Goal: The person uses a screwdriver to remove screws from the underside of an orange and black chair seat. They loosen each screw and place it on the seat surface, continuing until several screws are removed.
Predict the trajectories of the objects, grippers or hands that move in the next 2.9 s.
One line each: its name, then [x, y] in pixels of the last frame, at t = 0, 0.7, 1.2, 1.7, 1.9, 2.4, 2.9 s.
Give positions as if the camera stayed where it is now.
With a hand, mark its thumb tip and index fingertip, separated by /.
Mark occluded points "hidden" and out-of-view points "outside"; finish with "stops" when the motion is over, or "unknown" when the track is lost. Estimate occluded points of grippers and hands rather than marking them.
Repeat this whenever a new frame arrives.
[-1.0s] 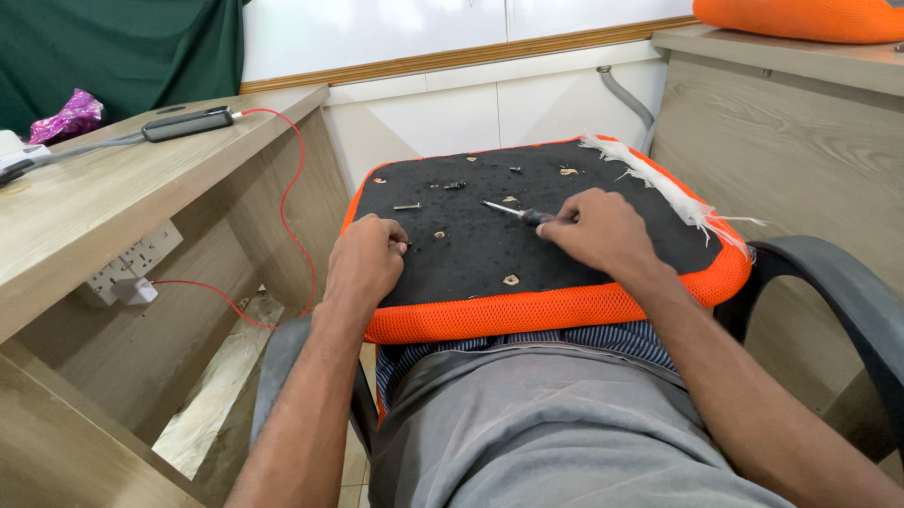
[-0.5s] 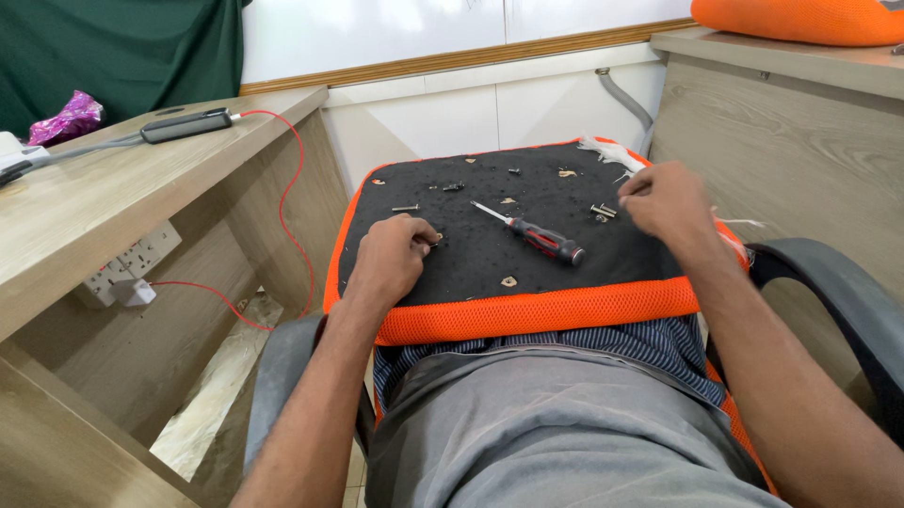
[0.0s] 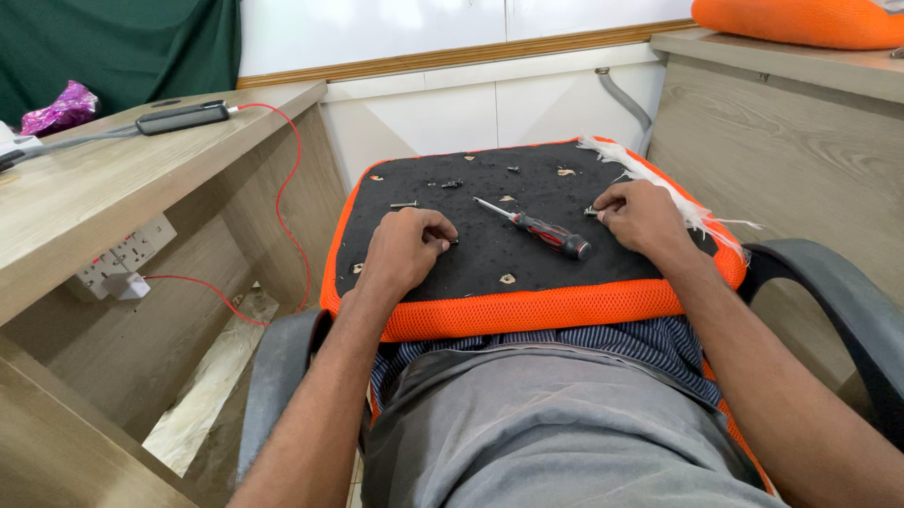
black screw: [451, 183] [451, 183] [451, 183] [452, 191] [491, 200] [509, 189] hidden
dark metal screw: [451, 241] [439, 240] [439, 240] [439, 240] [439, 240] [439, 240] [431, 236]
left hand: [444, 243]/[452, 233] [436, 221]/[422, 215] [435, 222]/[428, 225] [439, 222]/[429, 226] [442, 230]/[427, 241] [434, 238]/[421, 239] [434, 246]/[424, 235]
right hand: [605, 218]/[601, 207] [543, 206]/[542, 198] [477, 191]/[473, 169] [458, 198]/[456, 191] [489, 192]/[486, 190] [522, 194]/[522, 182] [504, 198]/[507, 191]

